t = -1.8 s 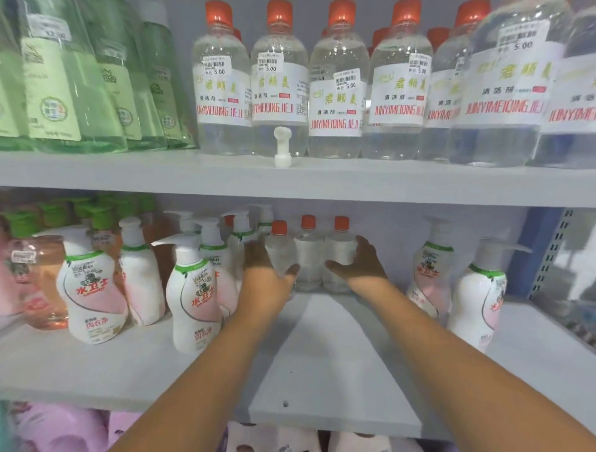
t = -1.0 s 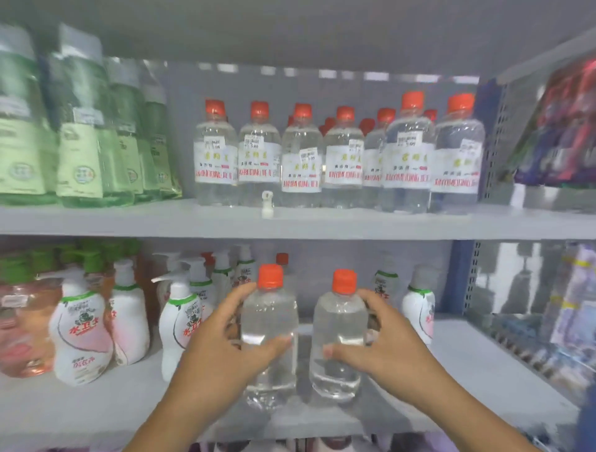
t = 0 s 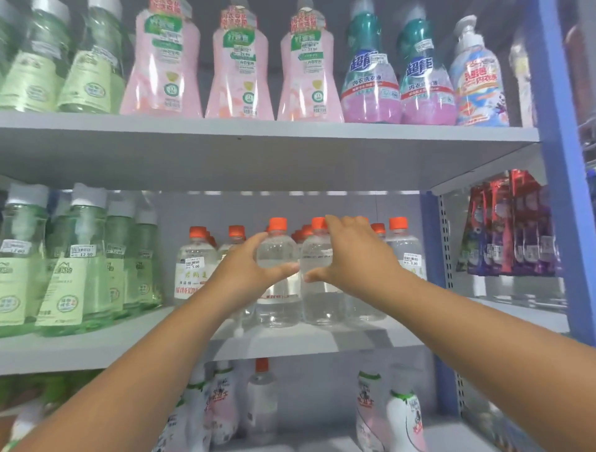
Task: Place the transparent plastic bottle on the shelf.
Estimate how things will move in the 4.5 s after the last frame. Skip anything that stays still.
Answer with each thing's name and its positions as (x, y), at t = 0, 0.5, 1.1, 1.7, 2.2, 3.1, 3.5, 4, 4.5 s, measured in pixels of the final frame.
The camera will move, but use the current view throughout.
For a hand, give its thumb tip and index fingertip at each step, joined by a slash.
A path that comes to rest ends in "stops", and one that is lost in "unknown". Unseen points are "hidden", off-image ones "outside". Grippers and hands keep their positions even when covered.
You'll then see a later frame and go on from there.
white pump soap bottle: outside outside outside outside outside outside outside (307, 420) (324, 411)
white pump soap bottle: (171, 428) (171, 428) (171, 428) (171, 428) (171, 428) (171, 428) (171, 428) (203, 440) (261, 420)
left hand: (301, 261)/(272, 227) (296, 224)/(279, 229) (291, 219)/(275, 225) (290, 225)/(281, 227) (286, 227)/(283, 228) outside outside/(107, 427) (215, 450)/(191, 429) (200, 413)/(182, 411)
right hand: (302, 279)/(324, 232) (314, 224)/(309, 227) (309, 219)/(314, 226) (310, 222)/(320, 227) (308, 224)/(323, 229) outside outside/(209, 439) (295, 433)/(311, 417) (306, 415)/(327, 409)

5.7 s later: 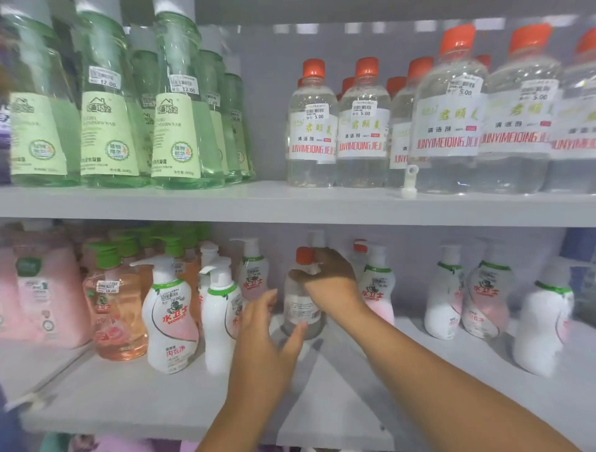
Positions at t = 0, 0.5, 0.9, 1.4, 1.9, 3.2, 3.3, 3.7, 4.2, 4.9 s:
clear bottle with orange cap: (358, 261) (358, 261) (358, 261) (360, 277) (367, 298) (375, 93) (371, 105) (379, 123) stops
clear bottle with orange cap: (303, 294) (310, 327) (304, 326) (305, 324) (305, 323) (300, 108) (299, 120) (315, 130) stops
white pump soap bottle: (376, 289) (376, 298) (328, 283) (304, 286) stops
left hand: (308, 324)/(284, 291) (324, 341)/(308, 298) (319, 340)/(299, 301) (318, 339)/(299, 300) (317, 338)/(300, 299) (323, 82)/(289, 76) (324, 96)/(289, 87) (342, 113)/(309, 98) (332, 156)/(313, 134) (336, 158)/(312, 133)
right hand: (292, 269)/(303, 262) (376, 299)/(393, 282) (315, 293)/(324, 283) (350, 274)/(367, 263) (357, 314)/(368, 296) (343, 69)/(364, 28) (339, 85)/(363, 27) (367, 107)/(378, 36) (370, 42)/(392, 54) (368, 39)/(385, 56)

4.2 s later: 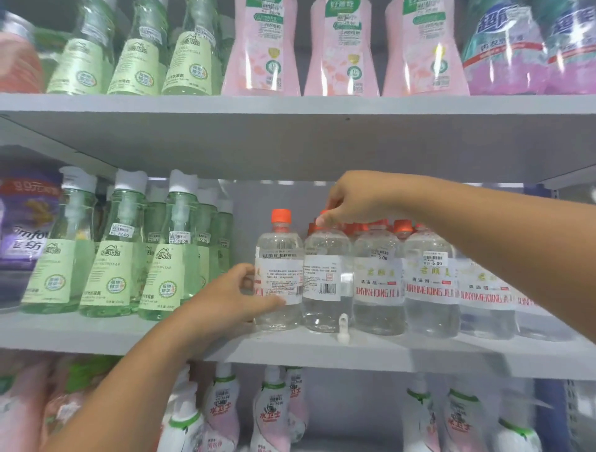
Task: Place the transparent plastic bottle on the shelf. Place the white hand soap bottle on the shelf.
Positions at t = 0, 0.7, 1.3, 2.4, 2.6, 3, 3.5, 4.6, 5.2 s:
clear bottle with orange cap: (328, 275) (330, 273) (328, 272) (311, 262) stops
clear bottle with orange cap: (278, 271) (283, 268) (283, 270) (268, 268) (263, 258) stops
white pump soap bottle: (419, 419) (419, 419) (419, 419) (419, 419) (419, 419) (419, 419) (420, 429) (563, 448) (566, 443)
white pump soap bottle: (517, 436) (517, 436) (517, 436) (517, 436) (517, 436) (517, 436) outside outside outside
left hand: (286, 300)/(274, 277) (289, 302)/(274, 278) (288, 296)/(276, 274) (299, 296)/(265, 272) (300, 312)/(255, 268) outside (445, 447)/(420, 430) outside/(563, 435) outside/(574, 445)
right hand: (315, 219)/(334, 223) (312, 218)/(329, 223) (320, 223)/(335, 230) (518, 290)/(529, 275) (567, 284)/(592, 258) outside/(564, 445) outside/(504, 442) outside outside

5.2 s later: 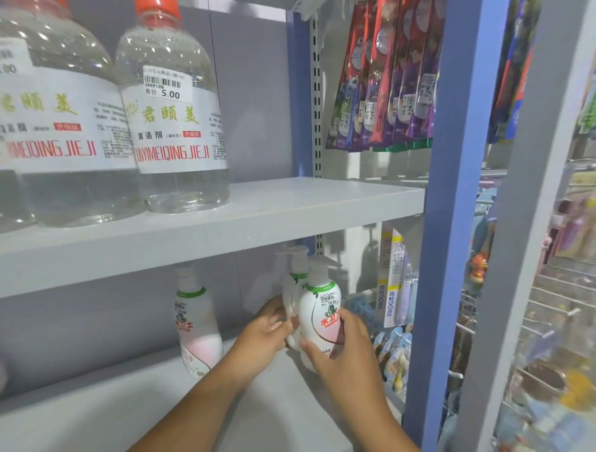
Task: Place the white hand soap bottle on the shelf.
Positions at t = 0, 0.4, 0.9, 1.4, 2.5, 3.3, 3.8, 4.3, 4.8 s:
white pump soap bottle: (296, 303) (293, 290) stops
white pump soap bottle: outside outside outside (19, 390) (247, 319) (239, 306) stops
white pump soap bottle: outside outside outside outside outside outside outside outside (182, 346)
white pump soap bottle: outside outside outside outside outside outside outside (78, 395) (222, 364)
white pump soap bottle: (197, 328) (197, 328) (168, 338) (149, 359) (275, 331) stops
left hand: (297, 318)/(300, 303) (250, 346)/(248, 333) outside (21, 420)/(8, 387) (248, 336)/(250, 320) outside outside outside (182, 360)/(186, 331)
right hand: (301, 341)/(327, 308) (263, 360)/(273, 342) (150, 347)/(168, 329) (116, 377)/(145, 354) (257, 362)/(290, 332) (54, 392)/(106, 351) outside (46, 424)/(89, 391) (199, 401)/(243, 360)

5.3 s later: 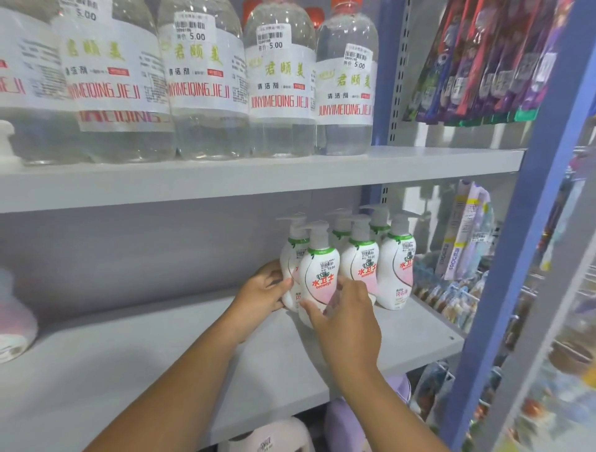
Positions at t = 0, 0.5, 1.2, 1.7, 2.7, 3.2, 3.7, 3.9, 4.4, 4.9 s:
white pump soap bottle: hidden hidden outside outside (244, 278) (252, 270) (253, 264) stops
white pump soap bottle: outside outside outside outside outside outside outside outside outside (213, 304)
white pump soap bottle: (9, 322) (9, 322) outside (63, 299) (274, 291) stops
white pump soap bottle: (293, 268) (298, 263) hidden hidden (300, 244) stops
left hand: (290, 280)/(295, 267) (294, 278)/(297, 272) outside outside (245, 288)/(244, 269) (254, 288)/(259, 274) (153, 297)/(145, 280) outside outside (217, 311)/(207, 290)
right hand: (304, 299)/(334, 282) (306, 298)/(339, 280) outside (4, 333)/(44, 308) (253, 312)/(287, 293) (252, 310)/(290, 291) (178, 321)/(202, 298) (4, 360)/(28, 336) outside (270, 315)/(276, 294)

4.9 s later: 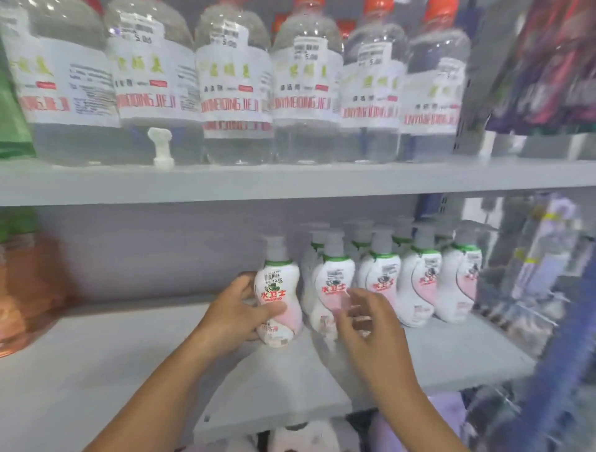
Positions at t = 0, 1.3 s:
left hand: (283, 305)/(273, 285) (294, 321)/(281, 300)
right hand: (334, 313)/(342, 294) (451, 300)/(460, 280)

